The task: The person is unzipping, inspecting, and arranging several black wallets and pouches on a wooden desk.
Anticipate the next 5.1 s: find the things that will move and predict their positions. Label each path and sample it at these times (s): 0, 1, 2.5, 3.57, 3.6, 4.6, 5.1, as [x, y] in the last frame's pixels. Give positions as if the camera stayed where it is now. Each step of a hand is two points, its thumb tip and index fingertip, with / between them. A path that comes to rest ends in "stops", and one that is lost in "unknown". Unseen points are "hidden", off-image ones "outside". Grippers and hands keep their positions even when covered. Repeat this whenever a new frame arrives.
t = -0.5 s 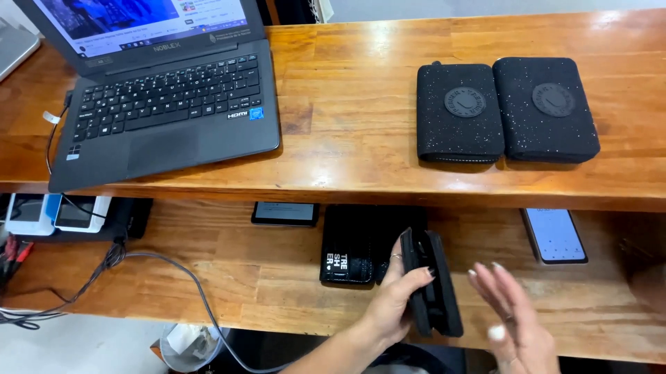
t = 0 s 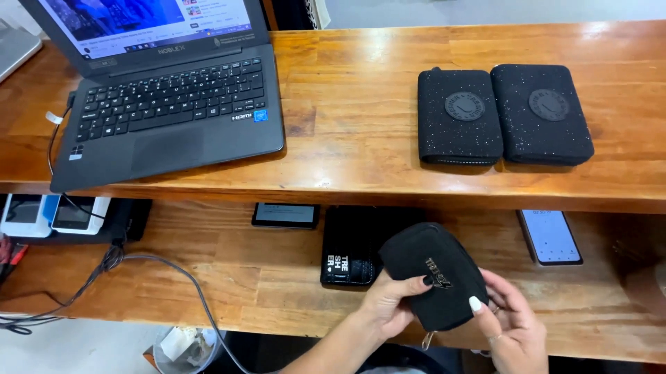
black zip wallet with metal logo: [433, 276] [450, 308] [401, 253] stops
black speckled zip wallet with round patch: [459, 116] [459, 116] [459, 116] [414, 319] [411, 318] [381, 318] [373, 266]
left hand: [430, 282]/[426, 251] [442, 316]/[454, 284] [490, 201]/[489, 99] [435, 324]/[392, 303] [435, 325]/[396, 302] [408, 332]/[390, 288] [365, 243]/[370, 247]
right hand: [477, 304]/[489, 273] [518, 298]/[509, 300] [432, 268]/[440, 240] [459, 266]/[420, 256] [452, 275]/[421, 252] [431, 302]/[420, 281] [483, 295]/[464, 296]

